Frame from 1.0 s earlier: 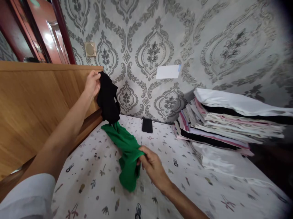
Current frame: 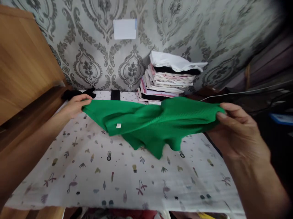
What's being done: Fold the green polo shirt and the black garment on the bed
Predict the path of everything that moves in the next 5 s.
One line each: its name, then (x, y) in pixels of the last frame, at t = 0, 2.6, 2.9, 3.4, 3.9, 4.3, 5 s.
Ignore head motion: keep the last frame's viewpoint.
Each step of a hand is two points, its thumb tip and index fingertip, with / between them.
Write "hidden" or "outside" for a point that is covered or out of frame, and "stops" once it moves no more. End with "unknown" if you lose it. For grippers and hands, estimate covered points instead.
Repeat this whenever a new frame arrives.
green polo shirt: (151, 122) (117, 136) (114, 145) (115, 145) (116, 138) (115, 139) (117, 138)
left hand: (92, 102)/(92, 102) (63, 122)/(68, 119) (71, 141)/(74, 144) (102, 110)/(103, 107) (91, 104)/(89, 108) (98, 107)/(95, 109) (131, 101)/(130, 102)
right hand: (215, 113)/(227, 105) (159, 166)/(149, 159) (142, 194)/(132, 178) (141, 112)/(141, 113) (146, 104)/(144, 102) (139, 105)/(141, 105) (140, 97)/(138, 96)

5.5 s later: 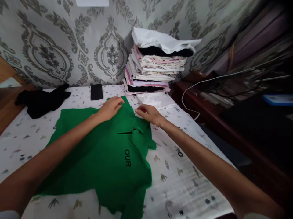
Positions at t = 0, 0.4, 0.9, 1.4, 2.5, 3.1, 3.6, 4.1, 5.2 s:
green polo shirt: (98, 152) (98, 151) (98, 137) (97, 140) (99, 135) (104, 150) (102, 151) (103, 151) (93, 138)
left hand: (120, 105)/(124, 103) (132, 112)/(133, 112) (138, 136)/(137, 138) (138, 145)/(145, 140) (139, 127)/(142, 121) (134, 110)/(135, 110) (135, 114)/(138, 111) (129, 110)/(131, 110) (129, 146)/(137, 148)
right hand: (135, 111)/(136, 111) (146, 121)/(150, 123) (150, 149)/(150, 144) (166, 145)/(157, 148) (151, 127)/(149, 123) (141, 126)/(142, 120) (144, 125)/(141, 117) (143, 119)/(140, 118) (140, 115)/(140, 115)

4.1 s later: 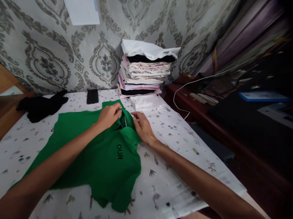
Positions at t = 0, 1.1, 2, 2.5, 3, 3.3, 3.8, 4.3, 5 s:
green polo shirt: (95, 149) (85, 136) (88, 136) (89, 138) (88, 146) (88, 138) (94, 149) (91, 154) (86, 141)
left hand: (120, 111)/(122, 111) (117, 142)/(124, 143) (128, 141)/(128, 144) (131, 131)/(133, 131) unknown
right hand: (132, 119)/(130, 118) (131, 115)/(130, 116) (131, 115)/(131, 113) (135, 132)/(133, 134) (138, 138)/(141, 139) (137, 131)/(141, 136) (134, 130)/(136, 131) (124, 140)/(127, 141) (127, 133)/(131, 138)

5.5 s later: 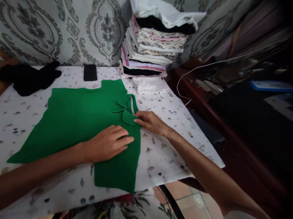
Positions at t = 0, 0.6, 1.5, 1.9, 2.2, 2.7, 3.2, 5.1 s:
green polo shirt: (83, 123) (88, 114) (93, 127) (94, 124) (95, 127) (90, 124) (87, 122) (77, 125)
left hand: (126, 145)/(132, 141) (129, 114)/(134, 114) (110, 105)/(112, 97) (62, 93)/(63, 88) (55, 93)/(50, 95) (57, 91)/(55, 88) (54, 93)/(55, 90) unknown
right hand: (133, 120)/(137, 124) (135, 121)/(134, 117) (116, 117)/(116, 104) (115, 113)/(119, 108) (83, 104)/(80, 103) (67, 91)/(60, 89) (57, 81)/(54, 82) (116, 136)/(114, 137)

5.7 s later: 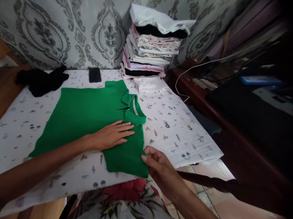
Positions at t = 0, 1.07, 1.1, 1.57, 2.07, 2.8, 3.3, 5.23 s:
green polo shirt: (95, 117) (96, 119) (96, 118) (92, 119) (94, 115) (95, 111) (98, 110) (101, 113)
left hand: (126, 141)/(135, 134) (139, 121)/(143, 118) (138, 124)/(143, 120) (99, 149)/(103, 135) (56, 138)/(60, 138) (53, 123)/(51, 126) unknown
right hand: (138, 156)/(146, 161) (130, 165)/(136, 159) (130, 165)/(135, 156) (134, 158)/(128, 149) (129, 123)/(131, 126) (129, 113)/(132, 116) (132, 113)/(128, 108) (116, 78)/(117, 78)

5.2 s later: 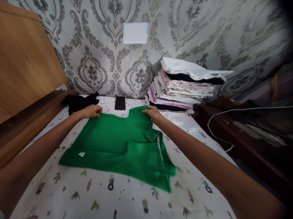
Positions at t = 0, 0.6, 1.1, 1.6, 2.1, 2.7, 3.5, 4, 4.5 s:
green polo shirt: (119, 143) (119, 149) (121, 151) (117, 150) (118, 151) (119, 151) (121, 148) (121, 153) (118, 152)
left hand: (99, 116)/(99, 115) (86, 125)/(90, 125) (88, 117)/(90, 115) (101, 129)/(99, 119) (133, 142)/(143, 141) (137, 149)/(140, 145) (123, 158)/(115, 162) (112, 167)/(107, 164) (103, 172)/(99, 169)
right hand: (142, 111)/(143, 111) (149, 151)/(146, 150) (137, 133)/(134, 129) (133, 138)/(132, 128) (160, 137)/(155, 130) (164, 140)/(160, 141) (168, 167)/(158, 162) (145, 182)/(137, 164) (143, 185)/(138, 168)

